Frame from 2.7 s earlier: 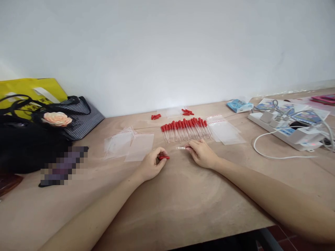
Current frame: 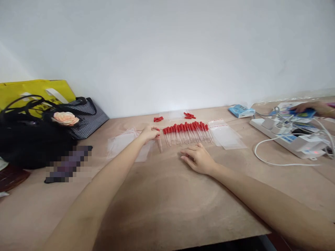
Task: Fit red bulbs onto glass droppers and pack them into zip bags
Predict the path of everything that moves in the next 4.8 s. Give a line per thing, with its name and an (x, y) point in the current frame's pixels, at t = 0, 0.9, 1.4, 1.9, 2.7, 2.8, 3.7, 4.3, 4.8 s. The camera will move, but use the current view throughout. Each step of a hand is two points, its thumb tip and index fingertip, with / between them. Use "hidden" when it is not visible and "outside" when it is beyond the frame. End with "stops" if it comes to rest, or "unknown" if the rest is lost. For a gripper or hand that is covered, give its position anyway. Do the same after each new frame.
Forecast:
red rubber bulb: (158, 133) (157, 134) (157, 134) (157, 134) (157, 134) (157, 134) (157, 134) (146, 139) (151, 149)
glass dropper tube: (160, 144) (161, 141) (161, 141) (161, 141) (161, 141) (161, 141) (161, 142) (156, 145) (164, 156)
clear zip bag: (143, 153) (145, 148) (163, 168) (178, 172) (185, 162) (186, 163) (182, 158) stops
left hand: (163, 134)/(160, 131) (149, 166)/(147, 152) (155, 152)/(157, 145) (168, 165)/(166, 152) (180, 162)/(173, 141) (181, 165)/(175, 144) (155, 133)/(152, 134) (147, 133)/(145, 135) (152, 147)/(148, 146)
right hand: (183, 158)/(181, 156) (184, 159)/(180, 158) (177, 164)/(179, 156) (192, 163)/(189, 149) (184, 178)/(178, 148) (184, 179)/(179, 149) (183, 176)/(177, 146) (183, 177)/(177, 149) (183, 177)/(178, 149)

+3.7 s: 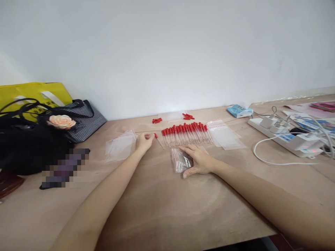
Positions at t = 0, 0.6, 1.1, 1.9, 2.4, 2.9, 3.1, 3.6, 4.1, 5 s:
red rubber bulb: (155, 136) (145, 141) (150, 152) (178, 163) (169, 166) (173, 157) stops
glass dropper tube: (160, 144) (155, 147) (163, 158) (187, 165) (183, 166) (185, 156) stops
glass dropper with red bulb: hidden hidden hidden hidden hidden hidden (164, 138) (164, 135) (145, 142) (178, 163)
left hand: (154, 135)/(151, 136) (146, 135)/(143, 137) (151, 149)/(147, 149) (178, 167)/(175, 165) (164, 167)/(167, 166) (168, 161)/(164, 161) (162, 151)/(161, 148) (167, 131)/(164, 131) (140, 136)/(137, 134) (166, 160)/(169, 157)
right hand: (183, 178)/(176, 148) (183, 179)/(177, 151) (183, 179)/(178, 151) (183, 178)/(177, 150) (197, 174)/(187, 149) (193, 177)/(183, 153) (191, 175)/(183, 153) (191, 174)/(183, 155) (191, 175)/(183, 155) (191, 174)/(183, 149)

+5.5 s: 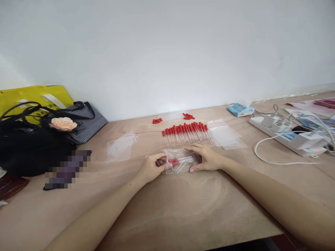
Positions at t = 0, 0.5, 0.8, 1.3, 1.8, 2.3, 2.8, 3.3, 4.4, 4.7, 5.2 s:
glass dropper with red bulb: hidden (165, 139) (157, 140) (142, 143) (154, 157) (172, 164) (178, 164) (178, 164) (178, 164) (178, 164) hidden
glass dropper with red bulb: hidden hidden hidden hidden hidden hidden (167, 137) (167, 136) (155, 153) (166, 156) (175, 156)
left hand: (172, 165)/(170, 159) (159, 143)/(159, 143) unknown

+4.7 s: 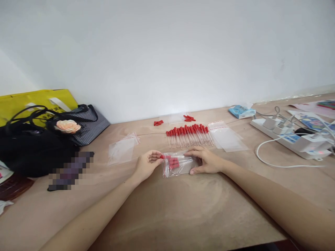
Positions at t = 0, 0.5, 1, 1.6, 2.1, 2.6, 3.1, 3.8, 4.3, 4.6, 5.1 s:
clear zip bag: (180, 165) (180, 163) (179, 163) (180, 161) (179, 164) (179, 164) (179, 164) (181, 164) (178, 170) (174, 177) (149, 143)
glass dropper with red bulb: (167, 158) (176, 158) (177, 157) (177, 157) (177, 157) (177, 157) (177, 157) hidden hidden hidden hidden
glass dropper with red bulb: hidden hidden (172, 137) (174, 135) (150, 149) (152, 157) (165, 163) (178, 163) hidden hidden hidden
left hand: (164, 161)/(161, 157) (167, 162)/(166, 159) (162, 161)/(165, 156) (177, 128)/(175, 128) (143, 137)/(141, 142) (145, 152)/(141, 154) (157, 164)/(154, 163) (169, 164)/(166, 165) (167, 159)/(165, 155) (172, 176)/(166, 170) (150, 142)/(146, 142)

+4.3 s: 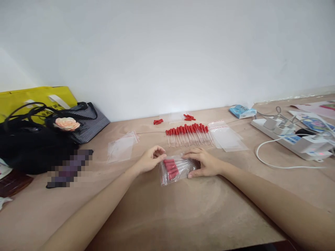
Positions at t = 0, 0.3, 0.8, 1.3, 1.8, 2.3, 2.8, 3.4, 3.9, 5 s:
clear zip bag: (177, 170) (173, 177) (147, 143) stops
clear zip bag: (122, 146) (122, 146) (122, 146) (124, 144) (154, 148) (181, 181) (179, 173) (187, 192) (180, 168) (183, 161)
left hand: (166, 158)/(164, 154) (171, 175)/(165, 170) (150, 141)/(145, 141) (129, 148)/(123, 154) (146, 154)/(152, 149) (171, 184)/(181, 181) (170, 165)/(168, 165) (172, 170)/(176, 175) (171, 159)/(177, 160) (178, 154)/(174, 147)
right hand: (190, 179)/(181, 158) (189, 182)/(179, 160) (190, 183)/(180, 160) (190, 183)/(180, 161) (190, 183)/(180, 160) (195, 182)/(189, 172) (190, 184)/(180, 176) (186, 193)/(177, 163) (185, 185)/(178, 155) (188, 176)/(181, 149)

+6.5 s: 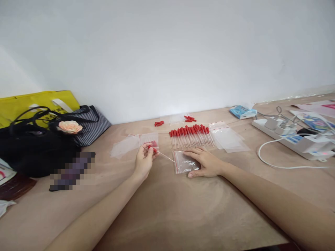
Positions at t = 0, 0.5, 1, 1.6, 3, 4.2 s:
glass dropper with red bulb: (161, 154) (177, 164) (187, 166) (183, 167) stops
glass dropper with red bulb: hidden hidden (172, 138) (172, 138) (154, 148) (178, 162)
left hand: (154, 147)/(151, 146) (174, 165)/(173, 163) (177, 165)/(180, 163) (172, 167)/(175, 168) (148, 137)/(146, 138) (168, 166)/(168, 166)
right hand: (190, 179)/(182, 154) (190, 179)/(182, 153) (191, 180)/(182, 154) (194, 178)/(184, 153) (194, 178)/(184, 157) (199, 175)/(190, 153)

